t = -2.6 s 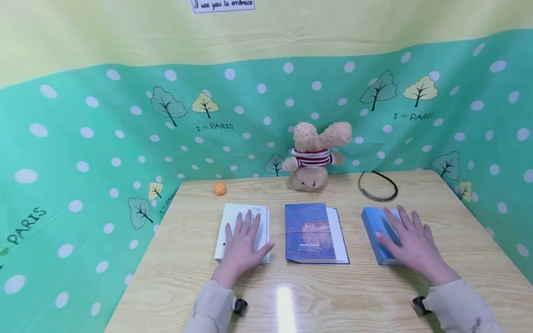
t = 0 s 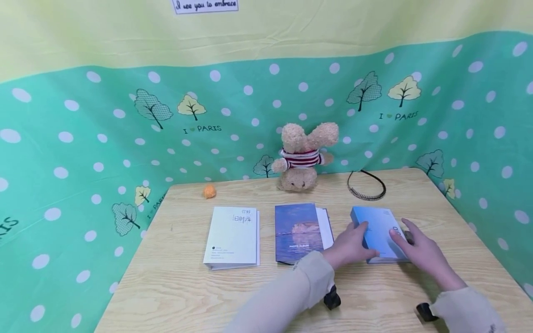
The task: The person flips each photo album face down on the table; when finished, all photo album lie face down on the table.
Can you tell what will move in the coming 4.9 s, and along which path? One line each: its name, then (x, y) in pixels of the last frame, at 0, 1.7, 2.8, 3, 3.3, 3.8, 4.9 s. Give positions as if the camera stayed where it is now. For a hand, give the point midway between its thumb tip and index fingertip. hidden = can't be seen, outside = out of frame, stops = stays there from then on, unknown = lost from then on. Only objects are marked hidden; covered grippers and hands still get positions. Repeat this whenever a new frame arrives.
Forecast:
light blue Polaroid photo album: (381, 234) (382, 234) (380, 230) (378, 228) (375, 227) (371, 224) (370, 225)
left hand: (374, 239) (371, 241) (381, 244) (384, 242) (389, 239) (390, 235) (376, 227)
right hand: (399, 228) (407, 223) (412, 217) (409, 215) (403, 213) (397, 214) (384, 231)

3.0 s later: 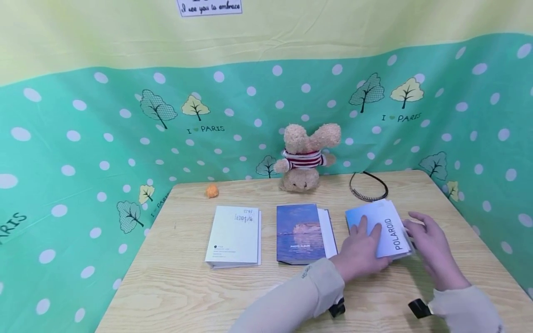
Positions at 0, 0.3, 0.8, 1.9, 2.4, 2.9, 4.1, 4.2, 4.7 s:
left hand: (385, 244) (390, 240) (390, 237) (377, 228) (367, 228) (362, 231) (362, 245) (362, 245) (351, 241)
right hand: (410, 217) (405, 214) (399, 215) (385, 232) (386, 236) (385, 235) (390, 237) (390, 237) (387, 226)

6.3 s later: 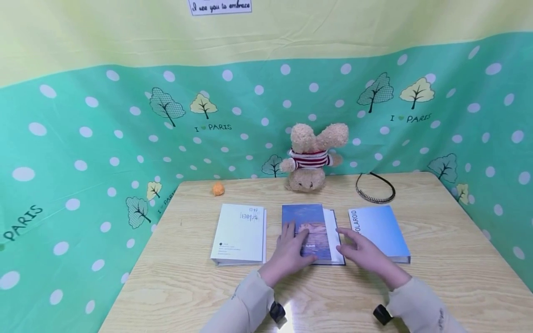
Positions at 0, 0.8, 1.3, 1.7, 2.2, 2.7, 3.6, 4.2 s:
dark blue photo album with seascape cover: (311, 234) (311, 234) (309, 234) (309, 233) (307, 231) (308, 229) (305, 224) (306, 220)
left hand: (310, 245) (308, 245) (306, 243) (310, 242) (320, 239) (323, 235) (316, 227) (308, 221)
right hand: (336, 238) (337, 237) (338, 236) (339, 232) (337, 228) (336, 225) (327, 230) (320, 240)

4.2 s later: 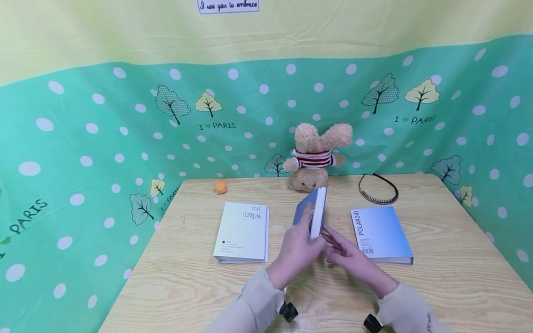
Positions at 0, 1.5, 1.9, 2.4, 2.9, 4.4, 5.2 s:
left hand: (312, 221) (287, 218) (288, 228) (289, 236) (291, 244) (263, 227) (233, 230)
right hand: (323, 240) (323, 239) (326, 236) (327, 237) (328, 239) (299, 232) (273, 239)

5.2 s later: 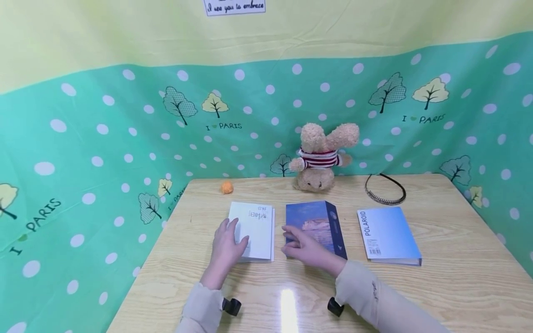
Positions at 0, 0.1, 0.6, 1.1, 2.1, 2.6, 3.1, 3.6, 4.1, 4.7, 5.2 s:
left hand: (239, 229) (238, 230) (239, 234) (243, 237) (243, 235) (243, 236) (238, 236) (237, 236) (240, 240) (242, 243) (249, 241)
right hand: (279, 238) (278, 238) (272, 242) stops

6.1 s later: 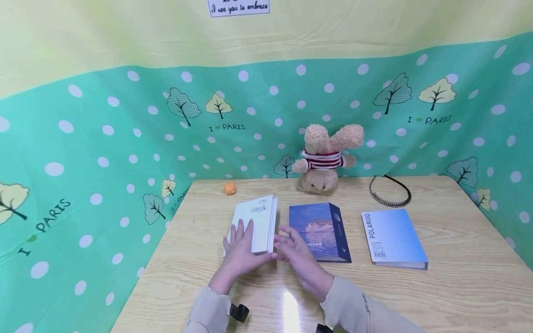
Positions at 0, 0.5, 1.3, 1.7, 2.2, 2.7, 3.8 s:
left hand: (259, 238) (260, 236) (251, 231) (248, 230) (238, 231) (239, 231) unknown
right hand: (273, 238) (275, 234) (267, 245) (264, 247) (264, 245) (267, 243) unknown

